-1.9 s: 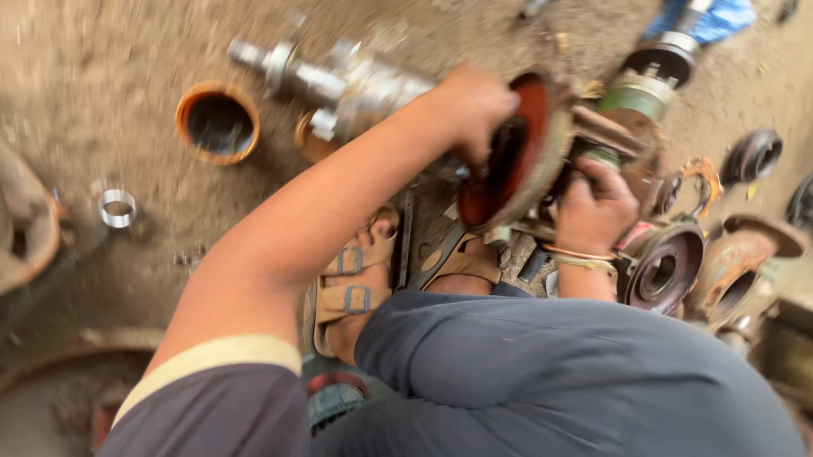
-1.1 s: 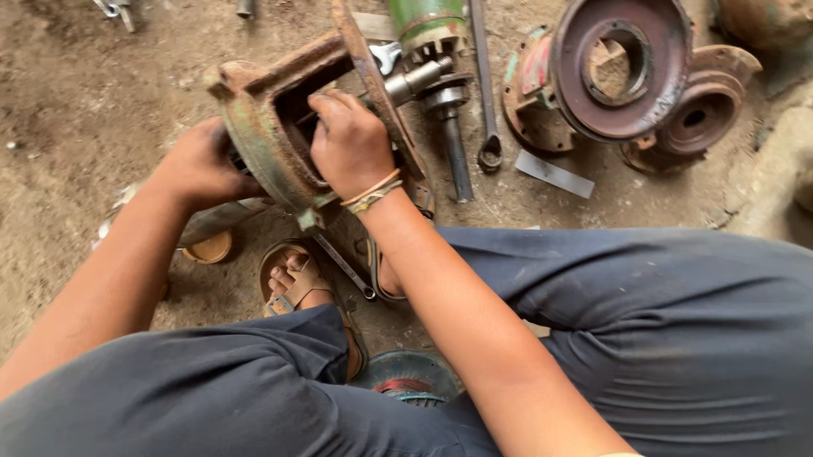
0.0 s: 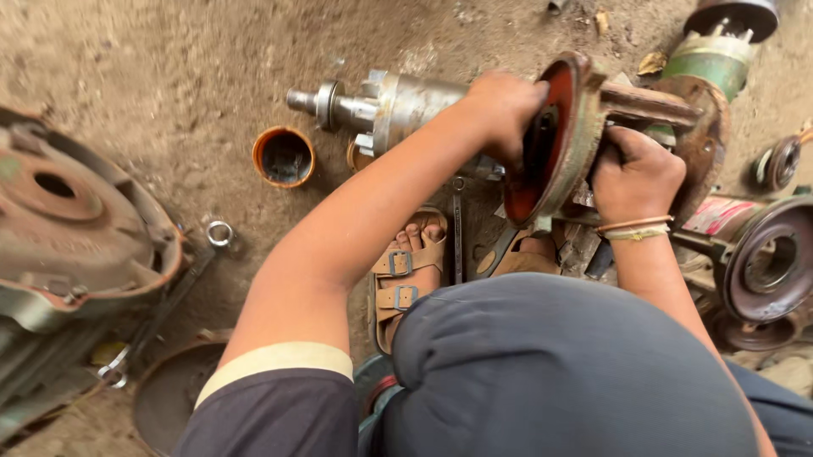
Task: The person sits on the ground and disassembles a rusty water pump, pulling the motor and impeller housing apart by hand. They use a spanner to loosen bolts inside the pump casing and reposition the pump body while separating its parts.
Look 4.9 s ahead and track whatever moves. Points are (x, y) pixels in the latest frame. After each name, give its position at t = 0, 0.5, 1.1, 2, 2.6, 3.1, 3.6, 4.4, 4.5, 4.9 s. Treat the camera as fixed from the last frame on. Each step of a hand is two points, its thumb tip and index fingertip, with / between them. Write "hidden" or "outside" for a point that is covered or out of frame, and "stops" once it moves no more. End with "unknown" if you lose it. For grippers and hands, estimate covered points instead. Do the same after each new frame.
rusty pump housing bracket with red inner flange: (607, 146) (606, 143) (607, 148) (609, 138) (612, 135) (608, 132) (605, 133) (597, 134) stops
left hand: (514, 175)/(529, 104) (513, 176)/(535, 108) (511, 179)/(546, 72) (528, 176)/(536, 136) (531, 172)/(548, 104) (529, 169)/(542, 99) (521, 171)/(539, 101) (517, 174)/(523, 129) (516, 175)/(521, 130) (512, 173)/(523, 123)
right hand: (614, 144)/(606, 130) (606, 143)/(599, 131) (597, 147)/(595, 127) (606, 145)/(600, 135) (605, 133)/(599, 130) (599, 128)/(595, 132) (603, 141)/(593, 130) (598, 135)/(589, 141) (592, 138)/(584, 139) (592, 129)/(583, 138)

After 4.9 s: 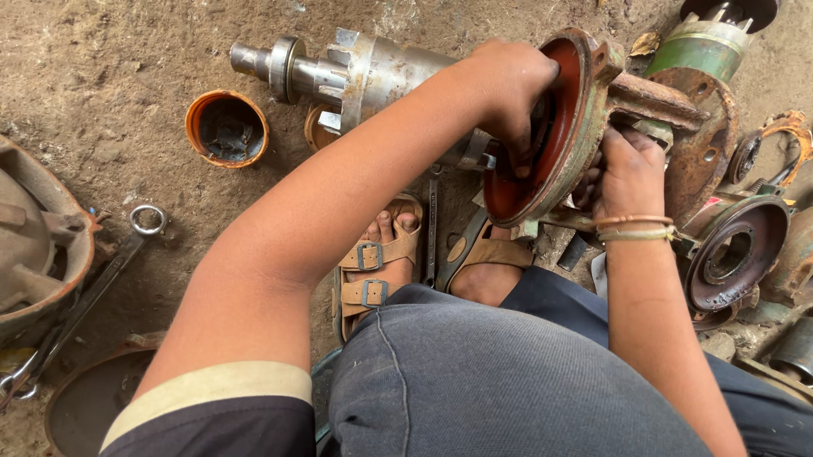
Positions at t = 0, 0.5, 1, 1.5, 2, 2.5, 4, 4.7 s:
rusty pump housing bracket with red inner flange: (607, 132) (608, 132) (565, 145) (562, 142) (558, 140) (563, 144) (595, 140) (608, 123)
left hand: (514, 171)/(529, 111) (514, 171)/(523, 117) (493, 147)/(510, 97) (490, 150)/(511, 87) (489, 142)/(511, 86) (485, 140)/(510, 86) (495, 148)/(508, 79) (520, 147)/(535, 86)
right hand: (602, 125)/(591, 133) (606, 134)/(596, 143) (555, 126)/(551, 127) (556, 116)/(544, 116) (546, 114)/(538, 136) (546, 122)/(537, 113) (572, 127)/(560, 130) (595, 121)/(587, 122)

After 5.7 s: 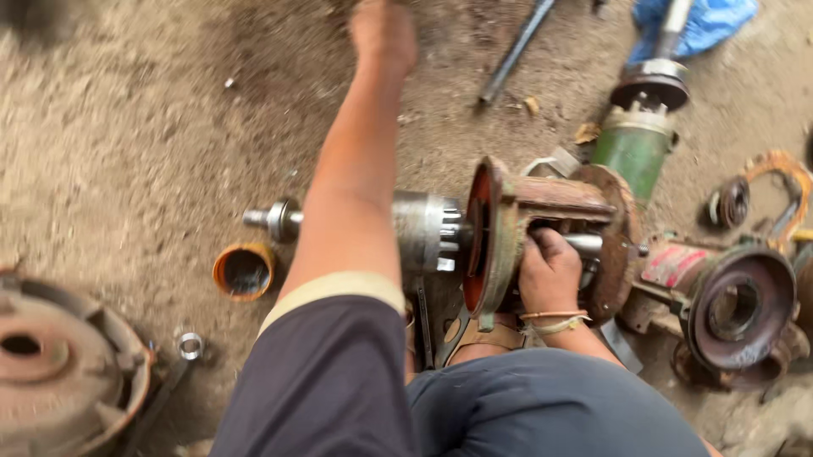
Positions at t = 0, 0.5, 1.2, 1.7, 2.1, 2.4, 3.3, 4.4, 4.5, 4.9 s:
rusty pump housing bracket with red inner flange: (546, 241) (541, 251) (545, 259) (545, 259) (545, 259) (538, 265) (547, 281) (544, 231) (544, 228) (538, 231)
silver ring spanner: hidden (383, 61) (567, 296) (521, 288) (524, 294) (534, 313) (575, 391) (443, 321) stops
left hand: (398, 38)/(387, 42) (377, 70)/(374, 77) (464, 246)/(465, 209) (448, 228)/(458, 210) (449, 231)/(459, 214) (450, 233)/(462, 216) (453, 231)/(461, 216) (466, 243)/(475, 190) (468, 255)/(471, 192) (474, 270)/(471, 222)
right hand: (526, 237)/(520, 236) (540, 241)/(553, 225) (556, 275)/(560, 279) (520, 282)/(530, 284) (524, 280)/(530, 284) (513, 207)/(519, 213) (524, 388)/(525, 378) (536, 229)/(530, 224) (538, 226)/(530, 221) (535, 223)/(523, 224)

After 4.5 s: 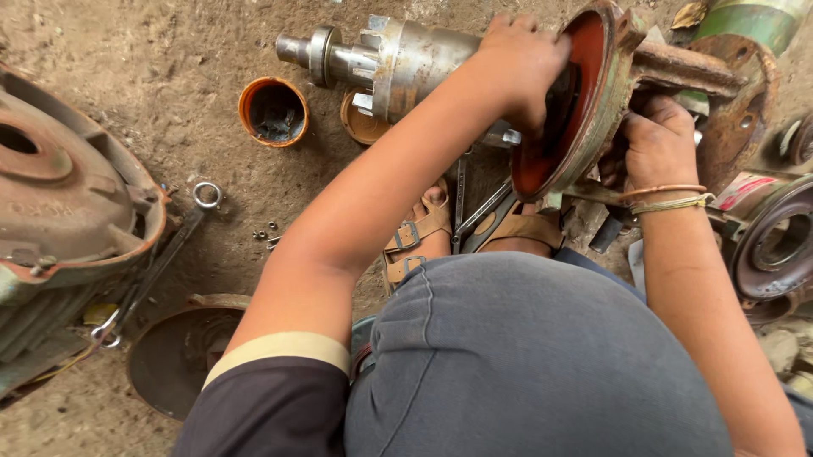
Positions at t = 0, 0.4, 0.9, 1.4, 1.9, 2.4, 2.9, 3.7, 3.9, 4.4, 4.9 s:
left hand: (531, 136)/(551, 59) (539, 150)/(545, 95) (539, 155)/(542, 98) (540, 153)/(544, 97) (541, 156)/(545, 96) (542, 154)/(554, 96) (546, 149)/(552, 93) stops
right hand: (619, 113)/(611, 105) (622, 104)/(607, 104) (631, 111)/(621, 105) (633, 104)/(627, 100) (646, 100)/(638, 99) (643, 111)/(642, 92) (636, 112)/(628, 99) (629, 105)/(615, 105) (637, 102)/(624, 98) (634, 108)/(626, 97) (639, 108)/(630, 106)

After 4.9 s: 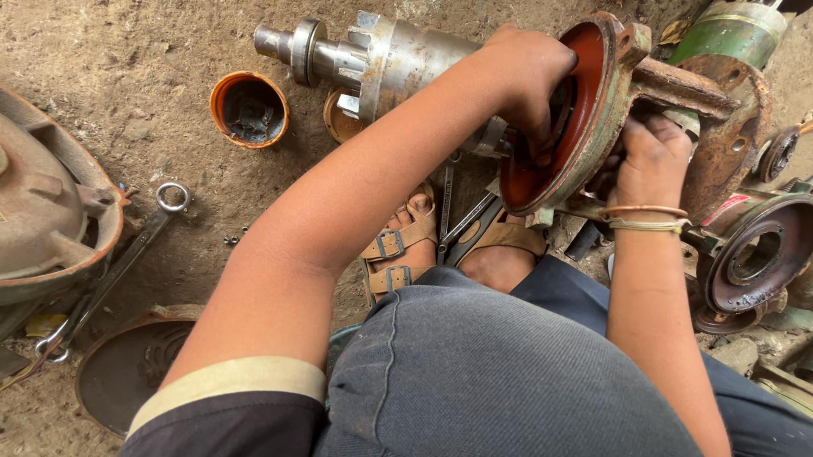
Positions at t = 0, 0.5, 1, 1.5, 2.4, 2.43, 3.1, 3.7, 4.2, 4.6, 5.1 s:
left hand: (533, 161)/(545, 100) (533, 161)/(545, 96) (529, 160)/(545, 98) (529, 159)/(543, 91) (524, 159)/(542, 81) (525, 159)/(542, 80) (530, 158)/(554, 96) (535, 159)/(548, 105) (537, 159)/(551, 105) (536, 156)/(550, 101) (535, 159)/(546, 91)
right hand: (626, 124)/(618, 122) (618, 129)/(613, 120) (627, 121)/(617, 117) (623, 117)/(615, 127) (617, 122)/(611, 134) (614, 123)/(609, 134) (631, 122)/(628, 122) (626, 121)/(625, 96) (630, 114)/(626, 91) (631, 113)/(630, 90) (629, 120)/(617, 119)

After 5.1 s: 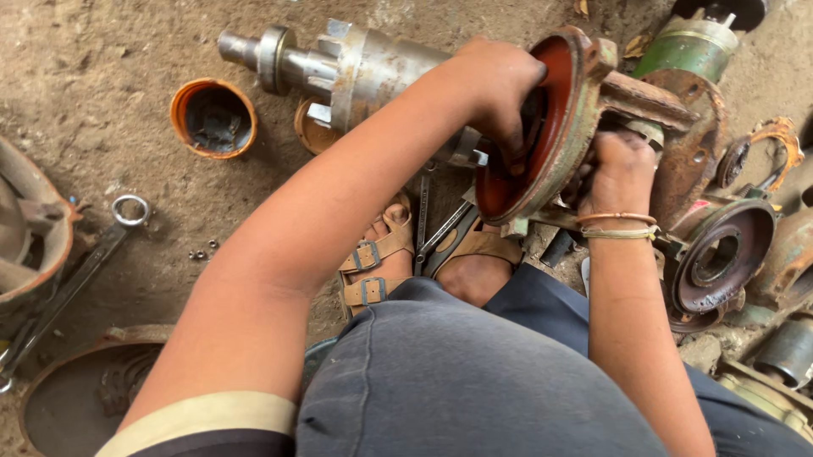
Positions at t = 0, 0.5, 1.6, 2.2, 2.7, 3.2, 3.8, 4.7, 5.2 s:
rusty pump housing bracket with red inner flange: (597, 131) (597, 139) (558, 153) (557, 150) (588, 88) (590, 112) (591, 145) (557, 133) (540, 127)
silver ring spanner: (443, 230) (443, 230) (443, 230) (443, 230) (443, 230) (443, 230) (443, 230) (456, 304) (648, 197)
left hand: (508, 170)/(517, 104) (504, 171)/(513, 100) (480, 144)/(503, 94) (501, 143)/(516, 92) (513, 140)/(533, 77) (513, 128)/(538, 57) (510, 135)/(555, 58) unknown
right hand: (595, 132)/(584, 131) (591, 133)/(582, 135) (546, 130)/(536, 133) (532, 116)/(523, 123) (543, 81)/(536, 63) outside (440, 278)/(447, 277) (449, 289)/(453, 295) (631, 184)/(635, 165)

